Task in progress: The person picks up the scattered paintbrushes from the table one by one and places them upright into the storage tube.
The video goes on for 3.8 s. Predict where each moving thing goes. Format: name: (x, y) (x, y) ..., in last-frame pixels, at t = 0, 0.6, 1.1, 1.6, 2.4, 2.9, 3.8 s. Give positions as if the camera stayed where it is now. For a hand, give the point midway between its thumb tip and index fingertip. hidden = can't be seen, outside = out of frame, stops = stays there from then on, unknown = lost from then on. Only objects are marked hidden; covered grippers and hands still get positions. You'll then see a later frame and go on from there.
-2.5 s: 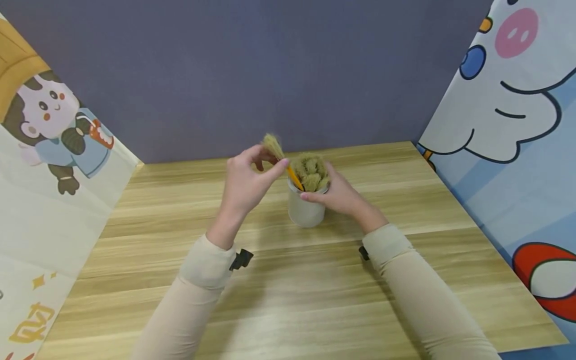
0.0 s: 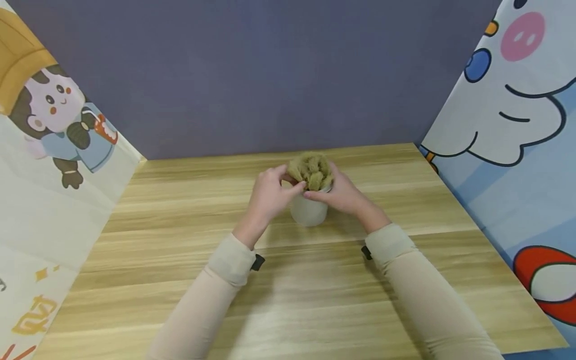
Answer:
left hand: (306, 179) (306, 178) (308, 168) (310, 173) (300, 160) (308, 178) (296, 167)
right hand: (313, 173) (313, 173) (314, 172) (314, 172) (312, 171) (313, 172) (301, 180)

